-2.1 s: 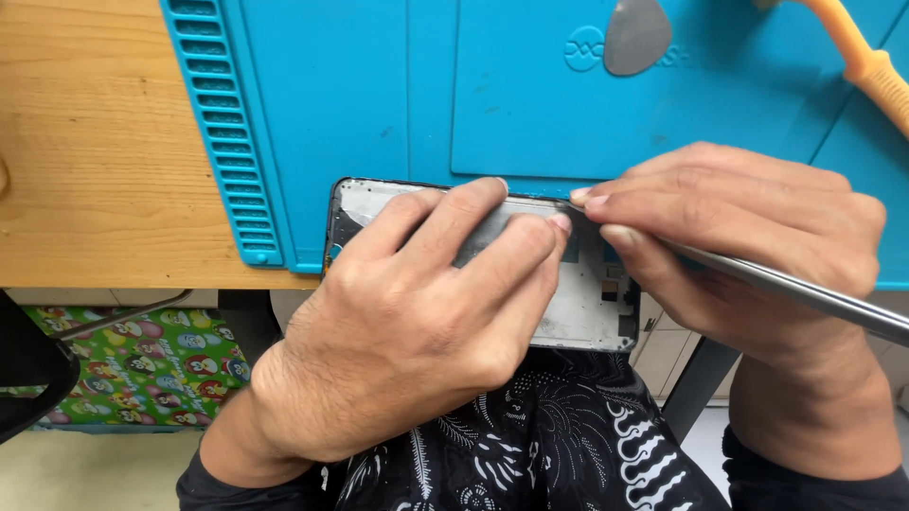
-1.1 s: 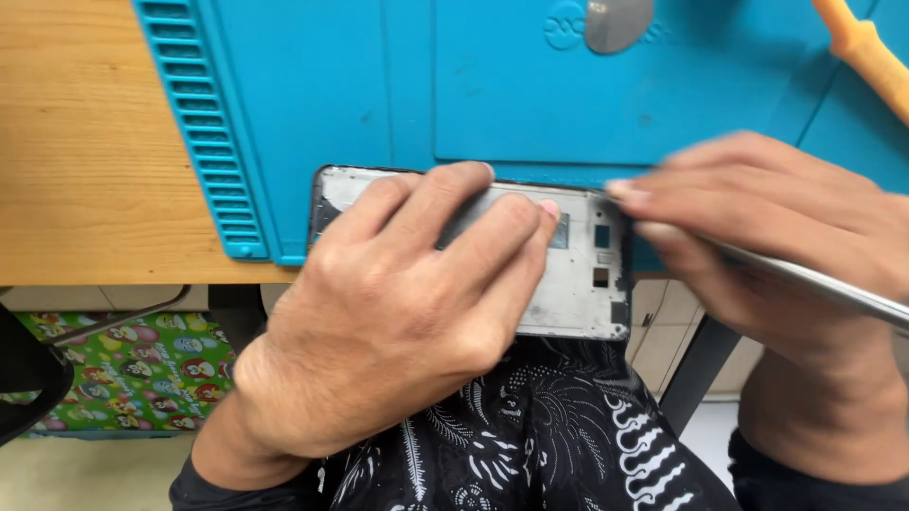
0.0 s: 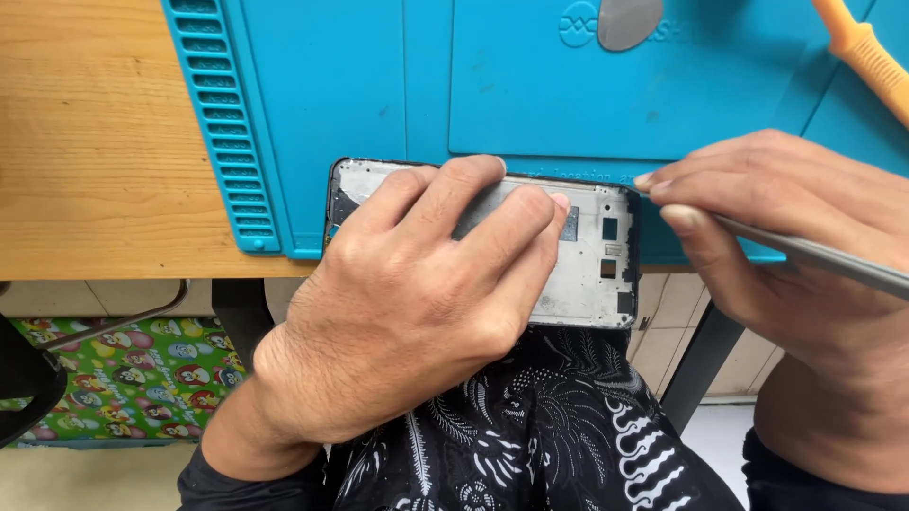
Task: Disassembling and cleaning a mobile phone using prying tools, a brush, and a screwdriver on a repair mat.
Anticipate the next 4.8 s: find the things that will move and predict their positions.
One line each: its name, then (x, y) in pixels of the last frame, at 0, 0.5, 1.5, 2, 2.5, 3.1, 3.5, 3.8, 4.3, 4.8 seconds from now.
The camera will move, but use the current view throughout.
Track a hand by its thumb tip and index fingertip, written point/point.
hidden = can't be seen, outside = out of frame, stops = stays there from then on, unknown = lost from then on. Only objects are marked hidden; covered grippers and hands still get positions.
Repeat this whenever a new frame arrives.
phone frame: (480, 244) (473, 242) (182, 382) (112, 443) (200, 463) (163, 466) outside outside outside outside
metal tweezers: (788, 248) (781, 217) (318, 202) (124, 196) stops
orange toothbrush: (856, 43) (856, 43) (856, 43) (856, 43) (486, 214) (223, 337) (319, 327) outside outside (753, 502)
left hand: (556, 203)/(517, 232) (555, 198)/(515, 232) (260, 402)/(116, 376) (179, 467)/(73, 455) (261, 470)/(167, 488) (220, 479)/(137, 505) outside outside outside outside
right hand: (667, 198)/(662, 197) (672, 187)/(660, 191) (440, 369)/(438, 364) (300, 234)/(256, 157) unknown

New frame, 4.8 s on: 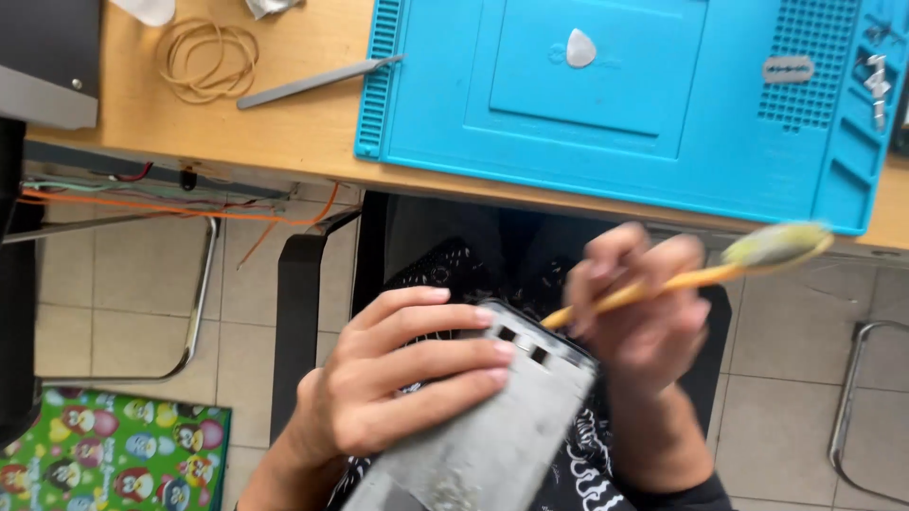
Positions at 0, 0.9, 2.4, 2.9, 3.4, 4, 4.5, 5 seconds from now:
phone frame: (476, 433) (502, 267) (494, 146) (502, 143) stops
metal tweezers: (318, 81) (318, 81) (582, 100) (572, 98) (561, 100) (569, 113) (569, 109) (559, 87)
orange toothbrush: (682, 281) (650, 61) stops
left hand: (468, 390)/(503, 373) (493, 229)/(522, 213) (494, 119)/(512, 144) (494, 123)/(519, 148) (494, 121)/(517, 153) stops
right hand: (690, 312)/(642, 290) (842, 63)/(854, 33) (526, 131)/(529, 128) (522, 127)/(527, 126) (518, 119)/(523, 123) (532, 144)/(530, 138) (531, 133)/(535, 133) (527, 120)/(524, 120)

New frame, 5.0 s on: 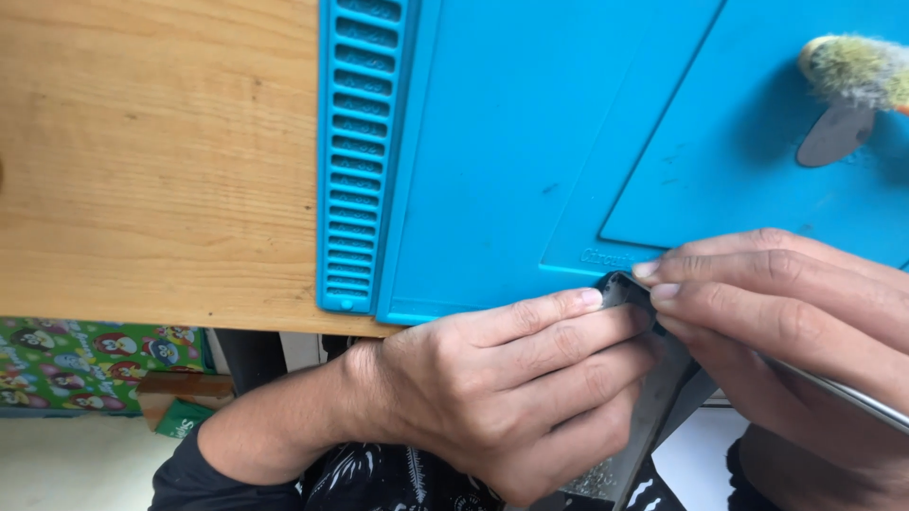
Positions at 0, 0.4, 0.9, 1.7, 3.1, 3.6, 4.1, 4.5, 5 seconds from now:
phone frame: (618, 419) (609, 436) (610, 442) (619, 448) (628, 463) (632, 464) (635, 476) (627, 487) outside
metal tweezers: (788, 366) (791, 388) (826, 403) (851, 405) (888, 438) (887, 433) (876, 403) outside outside
left hand: (614, 416)/(618, 393) (623, 413)/(616, 392) (636, 413)/(632, 391) (649, 411)/(640, 392) (661, 414)/(651, 398) (669, 417)/(656, 398) (671, 426)/(670, 398) (657, 433)/(675, 415) outside
right hand: (662, 329)/(652, 307) (665, 324)/(648, 307) (689, 326)/(680, 313) (711, 334)/(700, 319) (740, 350)/(740, 341) (729, 348)/(723, 332) (703, 329)/(702, 318) (803, 357)/(781, 338) (870, 296)/(908, 308)

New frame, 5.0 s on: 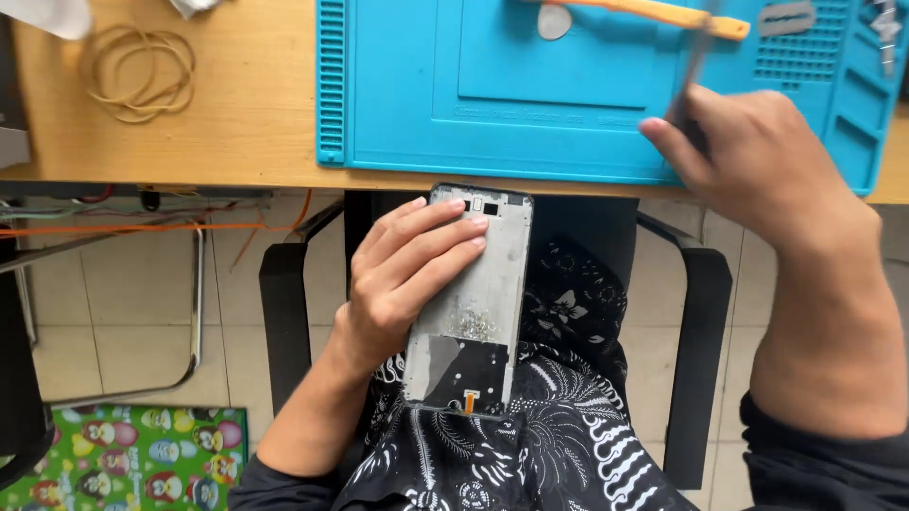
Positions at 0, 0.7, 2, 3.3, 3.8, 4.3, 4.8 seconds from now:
phone frame: (467, 307) (594, 376) (535, 426) (500, 266) (491, 159) (468, 142) (470, 146)
metal tweezers: (693, 71) (610, 69) stops
green-handled rotary screwdriver tool: hidden hidden hidden outside (856, 171) (730, 203) (693, 188)
left hand: (457, 259)/(482, 238) (524, 338)/(585, 346) (520, 304)/(506, 326) (505, 270)/(531, 252) (494, 152)/(514, 155) (482, 125)/(478, 153) (473, 136)/(482, 164)
right hand: (656, 127)/(691, 133) (630, 344)/(594, 252) (544, 409)/(477, 414) (704, 220)/(759, 102) unknown

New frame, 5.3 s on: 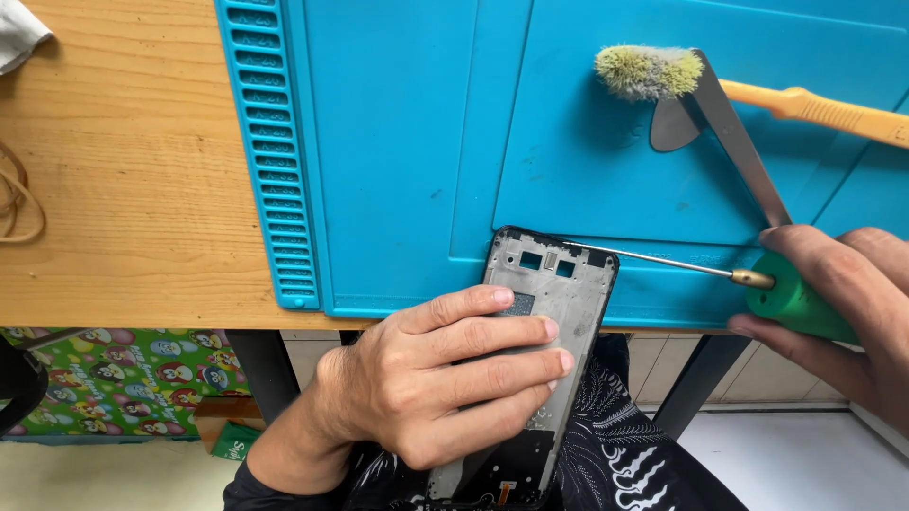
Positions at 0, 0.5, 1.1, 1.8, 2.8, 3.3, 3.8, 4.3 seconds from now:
phone frame: (525, 376) (525, 378) (526, 376) (566, 403) (555, 398) (554, 399) (547, 399) (556, 421)
green-handled rotary screwdriver tool: (790, 294) (756, 291) (747, 282) (781, 311) (772, 304) (748, 297) (754, 293) (798, 300)
left hand: (536, 390)/(538, 391) (539, 393)/(541, 391) (543, 389)/(540, 390) (581, 404)/(588, 404) (569, 403)/(578, 404) (571, 400)/(577, 403) (575, 398)/(566, 400) (577, 421)/(581, 414)
right hand: (752, 334)/(769, 239) (712, 328)/(735, 239) (709, 324)/(725, 231) (731, 348)/(770, 239) (732, 333)/(758, 239) (712, 324)/(735, 234) (716, 319)/(738, 229) (734, 339)/(776, 225)

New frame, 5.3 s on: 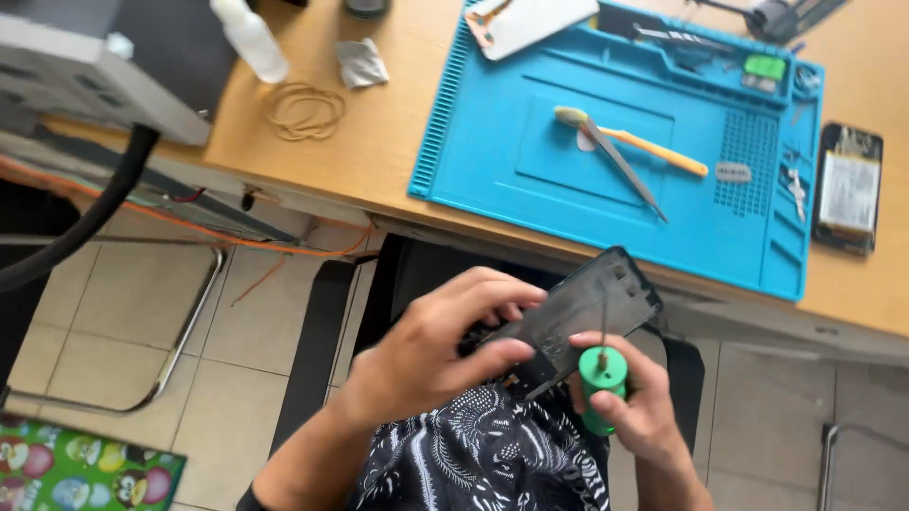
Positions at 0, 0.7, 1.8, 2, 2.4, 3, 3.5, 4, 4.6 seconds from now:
phone frame: (571, 324) (532, 309) (508, 311) (493, 279) (472, 213) (468, 203) (472, 206) (546, 216) (543, 202)
green-handled rotary screwdriver tool: (602, 378) (530, 369) (569, 329) (560, 301) (643, 319) (632, 319) (628, 338) (678, 283) (663, 290)
left hand: (530, 350)/(539, 300) (425, 319)/(412, 321) (407, 259)/(411, 227) (489, 236)/(509, 236) (496, 174)/(492, 208) (492, 175)/(484, 205) (493, 178)/(482, 207) (527, 207)/(526, 216) (526, 198)/(528, 222)
right hand: (594, 399)/(575, 342) (497, 386)/(516, 332) (557, 357)/(526, 323) (557, 323)/(512, 306) (624, 348)/(624, 295) (612, 343)/(624, 300) (609, 360)/(618, 324) (652, 307)/(667, 253) (641, 316)/(649, 265)

